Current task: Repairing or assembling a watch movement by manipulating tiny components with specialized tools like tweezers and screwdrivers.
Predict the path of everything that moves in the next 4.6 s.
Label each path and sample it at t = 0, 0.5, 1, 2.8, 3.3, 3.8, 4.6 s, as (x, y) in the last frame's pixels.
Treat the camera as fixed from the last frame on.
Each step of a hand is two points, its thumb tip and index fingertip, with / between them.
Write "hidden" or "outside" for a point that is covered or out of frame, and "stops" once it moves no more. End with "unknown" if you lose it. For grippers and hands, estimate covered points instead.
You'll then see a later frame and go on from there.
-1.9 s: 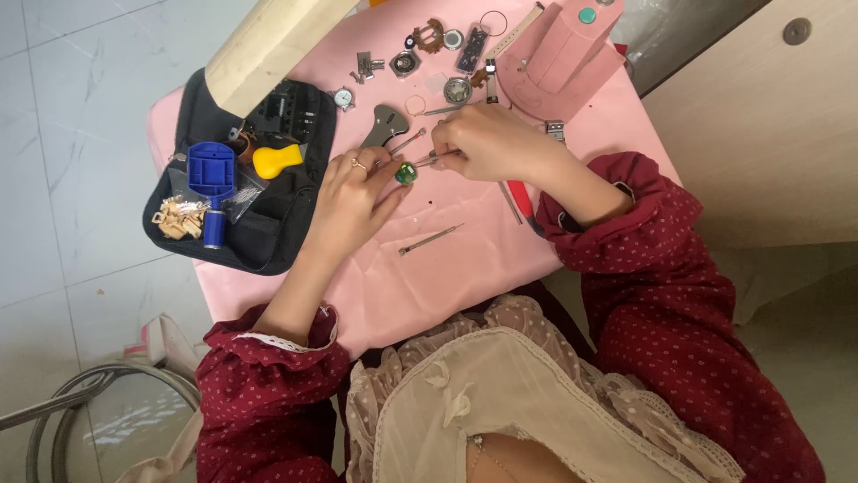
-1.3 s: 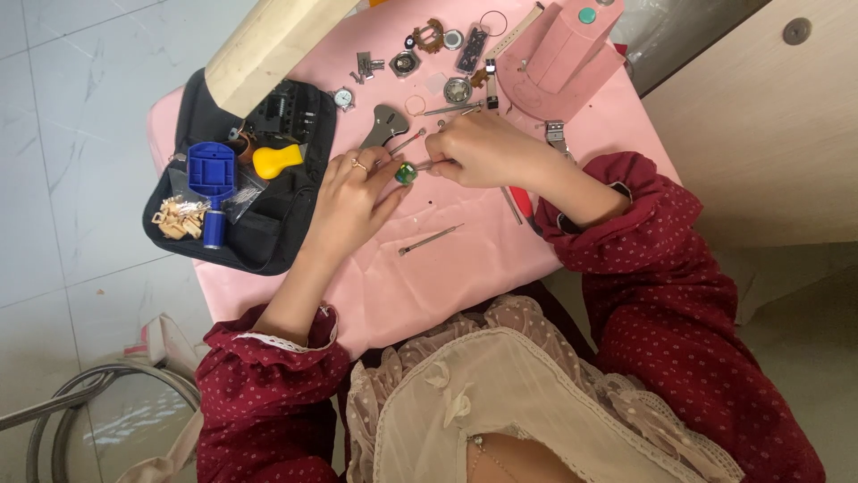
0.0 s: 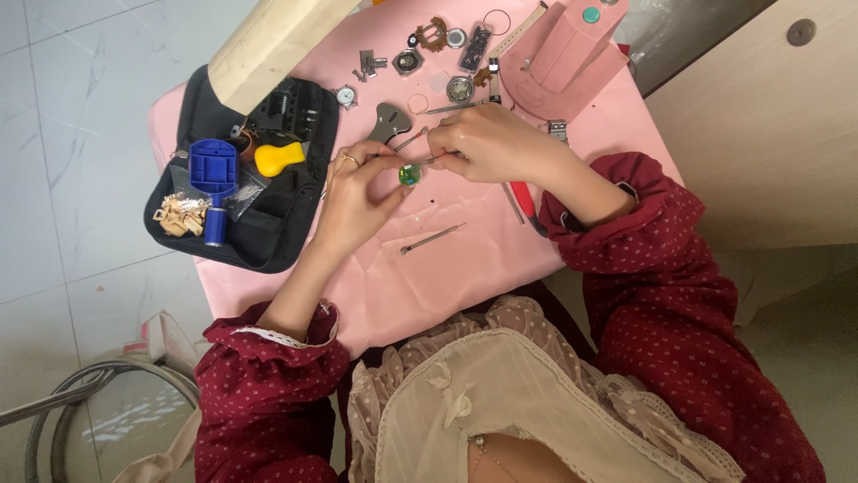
left hand: (405, 193)/(404, 166) (398, 187)/(396, 161) (394, 187)/(400, 160) (441, 462)/(444, 457) unknown
right hand: (441, 166)/(449, 160) (436, 159)/(446, 155) (448, 168)/(453, 162) (448, 145)/(450, 143) (435, 155)/(461, 153) (433, 157)/(465, 155) (448, 160)/(453, 158)

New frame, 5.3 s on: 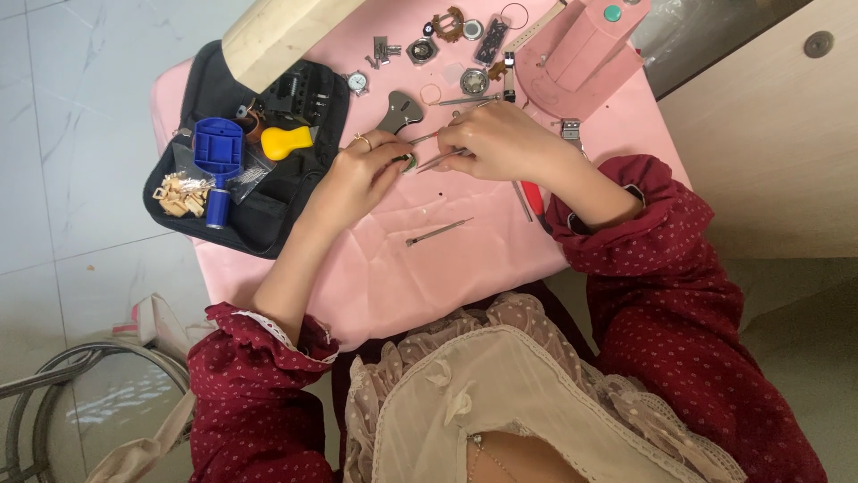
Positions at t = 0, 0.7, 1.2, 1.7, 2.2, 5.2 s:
metal tweezers: (440, 158) (440, 155) (438, 157) (442, 173) hidden (464, 196)
small silver precision screwdriver: (437, 232) (437, 232) (437, 232) (437, 232) (426, 240) (428, 153)
left hand: (403, 162)/(413, 155) (401, 169)/(412, 155) (412, 174)/(389, 158) (388, 188)/(395, 155) (400, 189)/(403, 163) (444, 235)/(454, 205)
right hand: (450, 163)/(458, 158) (452, 160)/(457, 154) (451, 168)/(461, 159) (449, 188)/(457, 172) (429, 233)/(429, 231) (434, 149)/(431, 151)

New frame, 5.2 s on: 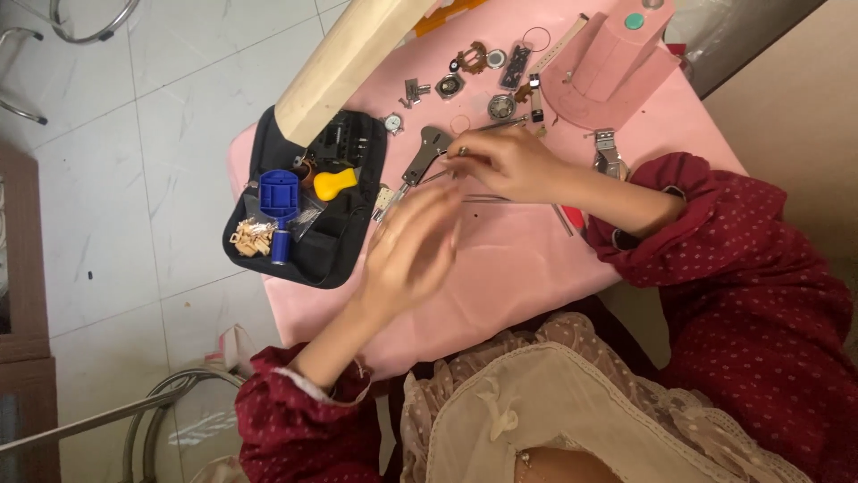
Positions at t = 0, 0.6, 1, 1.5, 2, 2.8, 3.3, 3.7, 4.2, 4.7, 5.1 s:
left hand: (458, 233)/(462, 203) (427, 204)/(427, 188) (434, 215)/(440, 188) (438, 220)/(447, 189) (441, 221)/(446, 191) stops
right hand: (453, 160)/(450, 162) (455, 168)/(454, 170) (452, 172)/(451, 173) (452, 174)/(451, 173) (449, 178)/(452, 174) (450, 183)/(466, 179) (450, 182)/(463, 178) (450, 182)/(457, 180) (451, 180)/(455, 185) (451, 184)/(459, 187) (444, 188)/(457, 179)

